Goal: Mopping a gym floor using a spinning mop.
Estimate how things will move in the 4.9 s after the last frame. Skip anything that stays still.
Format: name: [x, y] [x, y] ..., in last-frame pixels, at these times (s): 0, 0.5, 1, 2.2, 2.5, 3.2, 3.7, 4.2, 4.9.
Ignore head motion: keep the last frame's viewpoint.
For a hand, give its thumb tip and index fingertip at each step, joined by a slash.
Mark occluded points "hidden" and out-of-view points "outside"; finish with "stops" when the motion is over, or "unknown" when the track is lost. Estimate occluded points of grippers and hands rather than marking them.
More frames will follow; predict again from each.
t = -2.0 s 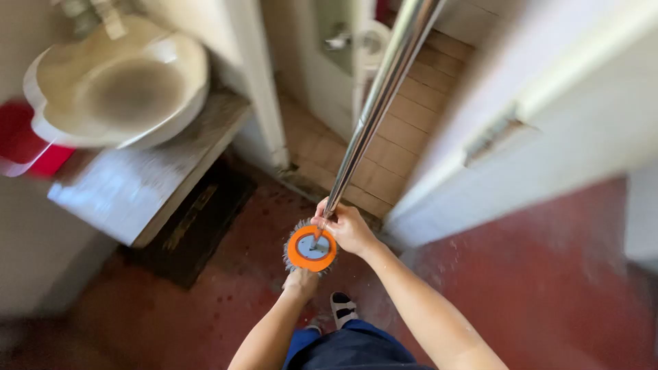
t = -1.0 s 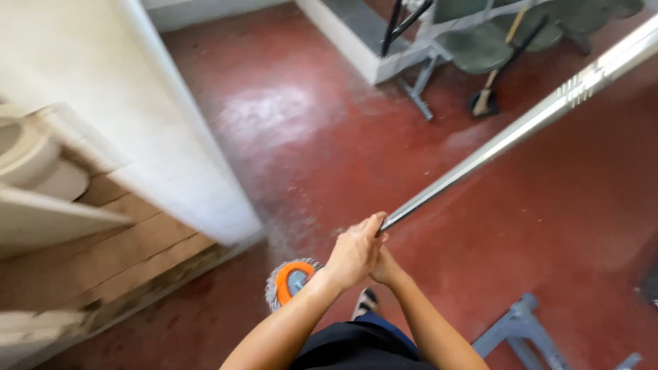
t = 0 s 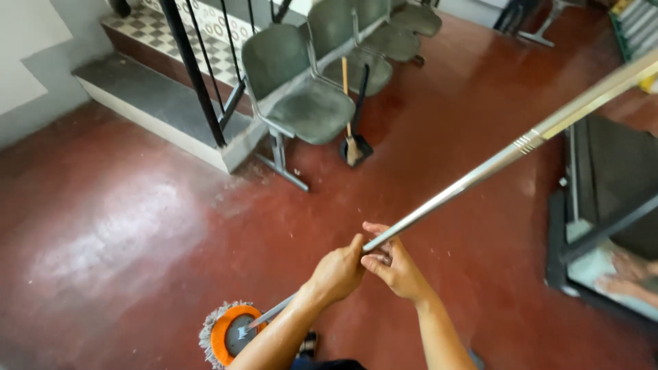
spin mop with orange head and steel handle: [416, 216] [378, 167] [347, 128] [391, 124] [448, 119] [546, 153] [624, 138] outside outside
left hand: [361, 266]/[359, 242] [333, 202]/[339, 184] [303, 151]/[312, 145] [347, 131]/[351, 138] [403, 124]/[408, 131] [501, 152]/[503, 153] [567, 131]/[570, 134] [611, 122]/[618, 123] outside
right hand: [360, 263]/[369, 230] [329, 193]/[333, 179] [289, 134]/[291, 131] [342, 111]/[343, 107] [401, 104]/[401, 102] [512, 112]/[519, 107] [589, 96]/[597, 94] [645, 80]/[653, 77] outside

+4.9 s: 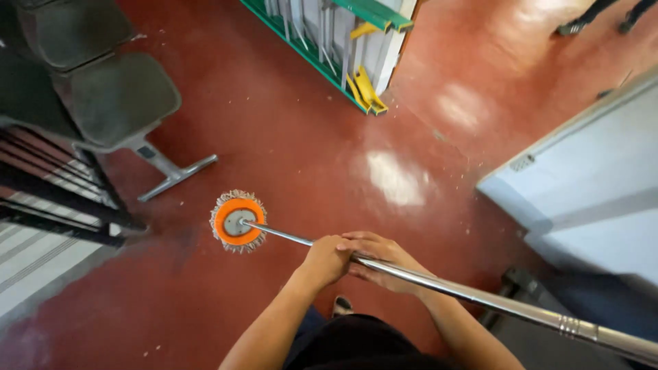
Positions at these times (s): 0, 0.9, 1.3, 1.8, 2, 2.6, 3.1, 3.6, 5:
spin mop with orange head and steel handle: [416, 279] [309, 65] outside outside outside outside outside outside outside
left hand: [346, 259]/[346, 254] [277, 73]/[278, 54] [246, 11]/[246, 5] outside outside outside outside outside outside
right hand: [346, 272]/[339, 245] [279, 42]/[283, 57] outside outside outside outside outside outside outside

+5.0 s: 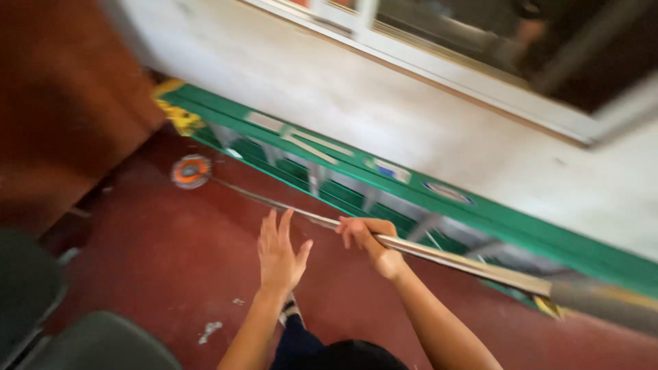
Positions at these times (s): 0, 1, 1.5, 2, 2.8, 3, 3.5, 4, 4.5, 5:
spin mop with orange head and steel handle: [327, 222] [324, 234] [297, 238] [332, 257] [300, 289] [313, 289] [339, 290] [348, 284] [357, 301] [322, 309]
left hand: [309, 245]/[289, 210] [308, 237]/[303, 211] [283, 294]/[265, 267] [410, 294]/[407, 290] [290, 290]/[273, 260] [305, 292]/[295, 269] [397, 261]/[388, 275] [372, 257]/[367, 267] [368, 266]/[367, 279] [342, 275]/[338, 279]
right hand: [353, 220]/[352, 249] [380, 248]/[363, 256] [361, 245]/[350, 261] [568, 310]/[554, 294] [332, 303]/[328, 307] [355, 302]/[348, 304] [485, 299]/[465, 297] [463, 305]/[467, 308] [529, 334]/[527, 329] [466, 298]/[471, 300]

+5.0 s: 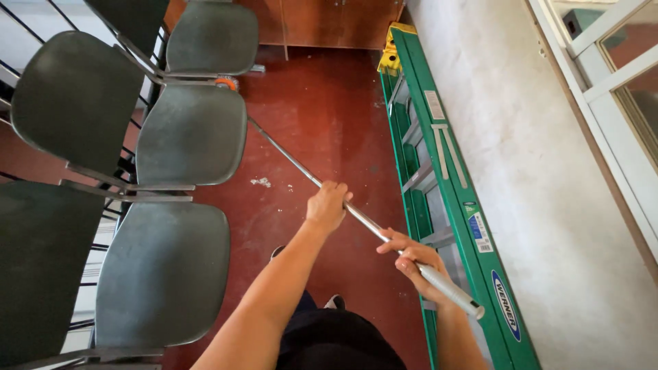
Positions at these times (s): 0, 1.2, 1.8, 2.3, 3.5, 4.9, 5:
spin mop with orange head and steel handle: [311, 177] [351, 180] [411, 217] [395, 247] [457, 252] [362, 295] [359, 298]
left hand: [347, 196]/[342, 196] [365, 237]/[353, 198] [421, 285]/[416, 248] [397, 302]/[388, 270] [444, 230]/[435, 238] [363, 271]/[352, 280] [358, 270]/[347, 278]
right hand: [396, 261]/[398, 271] [395, 223]/[393, 233] [468, 266]/[460, 269] [436, 290]/[430, 289] [549, 307]/[542, 319] [444, 369]/outside [430, 366]/outside

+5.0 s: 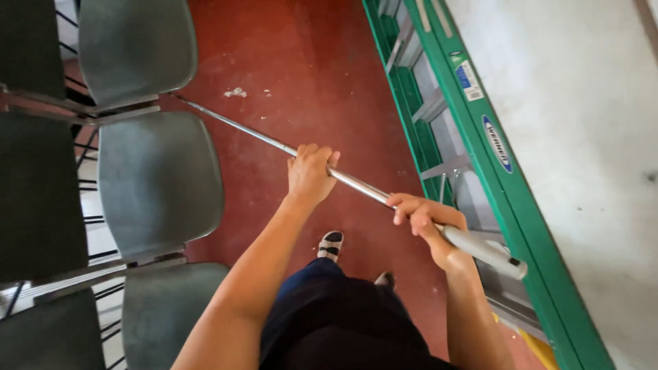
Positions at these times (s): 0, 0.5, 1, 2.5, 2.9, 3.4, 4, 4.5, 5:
spin mop with orange head and steel handle: [342, 177] [422, 153] [478, 154] [468, 91] [548, 154] [386, 85] [285, 7] outside outside
left hand: [340, 154]/[329, 165] [465, 183]/[461, 183] [512, 196]/[511, 193] [403, 153]/[397, 113] [580, 184]/[556, 178] [377, 124]/[382, 92] [261, 148]/[260, 134] [237, 118]/[234, 104] [289, 78]/[289, 69]
right hand: [421, 216]/[417, 234] [595, 313]/[579, 326] outside/[612, 338] [513, 159]/[487, 157] outside [442, 180]/[434, 185] [310, 75]/[312, 82] [304, 41]/[305, 39] [365, 20]/outside

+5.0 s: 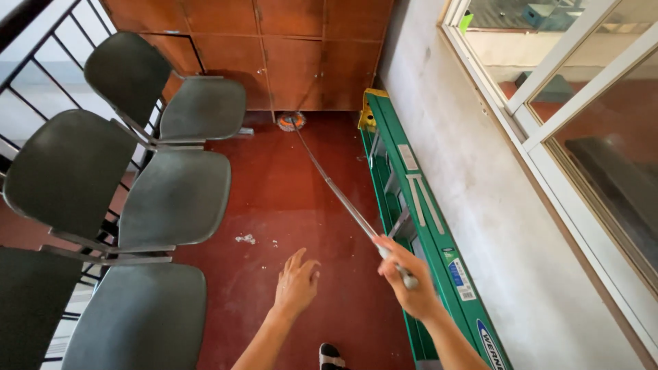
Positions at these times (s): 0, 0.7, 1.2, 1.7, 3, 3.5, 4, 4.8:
spin mop with orange head and steel handle: [341, 196] [298, 244] outside outside outside outside outside outside
left hand: [314, 277]/[316, 268] [255, 340]/[258, 328] [353, 342]/[354, 317] outside outside outside outside outside
right hand: [379, 268]/[374, 243] [314, 294]/[313, 289] outside outside outside unknown

